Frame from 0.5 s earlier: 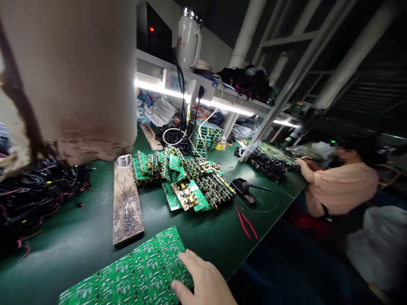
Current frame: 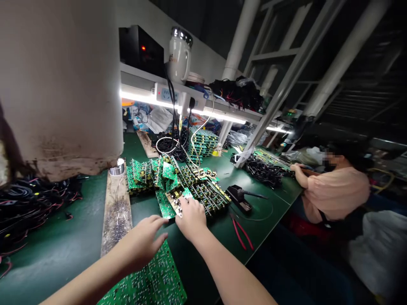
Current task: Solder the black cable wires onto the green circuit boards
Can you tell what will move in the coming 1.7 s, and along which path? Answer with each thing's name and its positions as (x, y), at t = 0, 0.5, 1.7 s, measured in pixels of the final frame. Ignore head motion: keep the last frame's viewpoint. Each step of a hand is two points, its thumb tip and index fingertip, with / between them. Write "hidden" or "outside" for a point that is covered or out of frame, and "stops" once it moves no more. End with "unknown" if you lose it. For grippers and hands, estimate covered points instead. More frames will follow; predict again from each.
green circuit board strip: (167, 273) (167, 273) (164, 281)
green circuit board strip: (178, 202) (177, 193) (187, 253)
right hand: (175, 211)/(179, 200) (178, 197)/(181, 186) (192, 283)/(190, 257)

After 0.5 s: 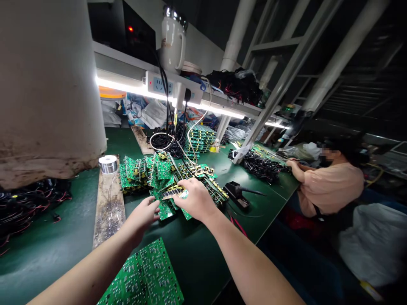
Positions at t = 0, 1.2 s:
green circuit board strip: (162, 271) (159, 284)
green circuit board strip: (173, 192) (183, 255)
right hand: (174, 196)/(177, 186) (188, 285)/(187, 258)

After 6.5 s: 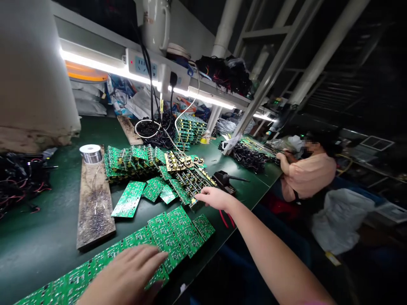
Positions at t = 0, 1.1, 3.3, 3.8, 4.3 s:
black-handled soldering iron: (233, 178) (233, 178) hidden hidden (159, 228)
green circuit board strip: (145, 246) (157, 250) stops
green circuit board strip: (167, 239) (183, 229) (157, 247) stops
green circuit board strip: (186, 230) (202, 222) (168, 239) (168, 239) hidden
left hand: (168, 279)/(179, 256) (194, 256)/(198, 234) outside unknown
right hand: (193, 197)/(199, 201) (208, 238)/(205, 221) unknown

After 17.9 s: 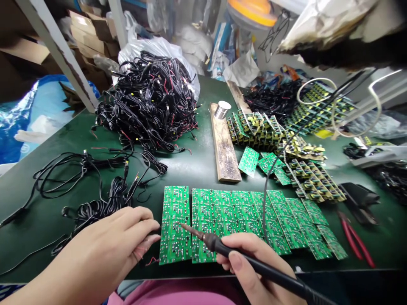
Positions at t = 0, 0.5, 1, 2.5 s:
left hand: (154, 233)/(159, 231) (144, 235)/(155, 235) (152, 231)/(155, 238) (150, 237)/(152, 243)

